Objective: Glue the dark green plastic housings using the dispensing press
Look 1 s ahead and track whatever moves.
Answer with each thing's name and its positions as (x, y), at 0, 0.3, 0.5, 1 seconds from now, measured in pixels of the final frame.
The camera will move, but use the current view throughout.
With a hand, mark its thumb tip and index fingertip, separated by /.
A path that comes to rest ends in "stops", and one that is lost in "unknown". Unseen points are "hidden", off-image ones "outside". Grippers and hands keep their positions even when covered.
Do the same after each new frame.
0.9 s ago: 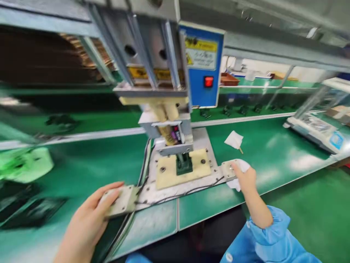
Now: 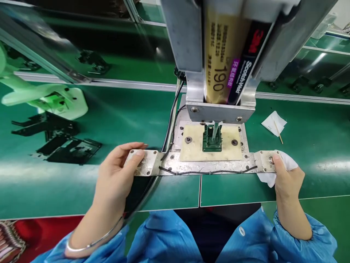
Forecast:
dark green plastic housing: (212, 139) (212, 139) (212, 139) (206, 164)
left hand: (147, 151)/(141, 146) (178, 153)/(165, 131) (214, 153)/(206, 126) (212, 154)/(213, 155)

